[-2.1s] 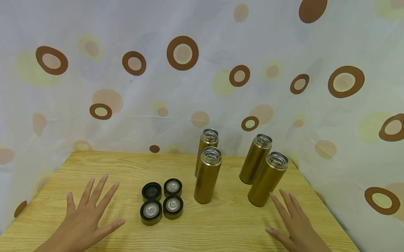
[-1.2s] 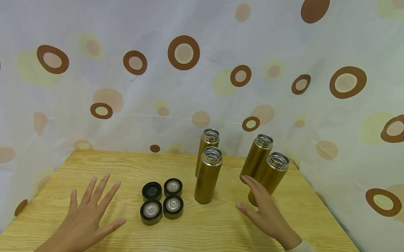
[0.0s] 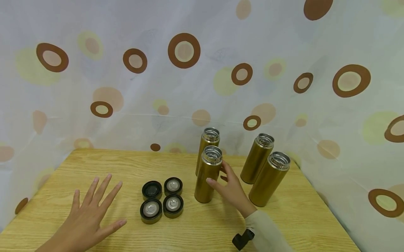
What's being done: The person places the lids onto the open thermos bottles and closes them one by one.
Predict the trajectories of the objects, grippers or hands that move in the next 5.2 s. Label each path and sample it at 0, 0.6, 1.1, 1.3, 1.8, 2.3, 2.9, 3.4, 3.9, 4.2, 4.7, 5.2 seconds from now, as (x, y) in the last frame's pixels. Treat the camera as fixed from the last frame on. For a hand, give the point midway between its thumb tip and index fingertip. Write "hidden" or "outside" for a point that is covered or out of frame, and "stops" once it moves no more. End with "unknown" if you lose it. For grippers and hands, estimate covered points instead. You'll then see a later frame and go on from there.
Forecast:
left hand: (132, 198) (133, 198) (136, 198) (139, 198) (148, 197) (160, 195) (178, 196) (185, 200) stops

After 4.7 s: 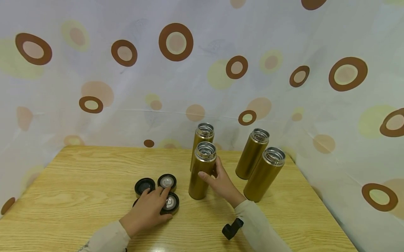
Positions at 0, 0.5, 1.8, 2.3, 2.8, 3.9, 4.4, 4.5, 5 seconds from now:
gold thermos lid with black rim: (170, 203) (172, 201) (171, 176) (169, 159) (179, 148) (207, 144) stops
left hand: (178, 198) (179, 197) (178, 172) (175, 153) (185, 145) (218, 143) (219, 145) stops

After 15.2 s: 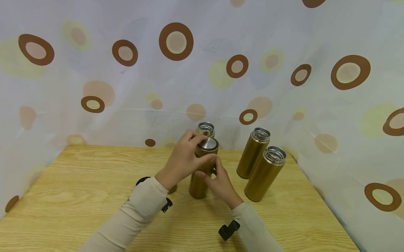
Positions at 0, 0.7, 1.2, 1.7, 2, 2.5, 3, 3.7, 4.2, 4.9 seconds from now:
left hand: (216, 147) (212, 146) (218, 144) (216, 147) (214, 147) (216, 145) (216, 145) (212, 145) (208, 136) (215, 147)

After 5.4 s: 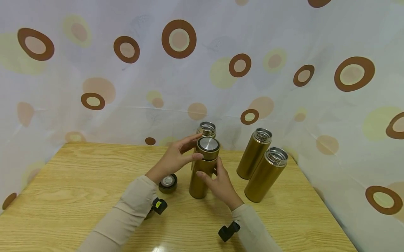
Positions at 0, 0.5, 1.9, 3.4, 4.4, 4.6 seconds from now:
left hand: (207, 144) (216, 144) (214, 141) (215, 146) (211, 145) (212, 143)

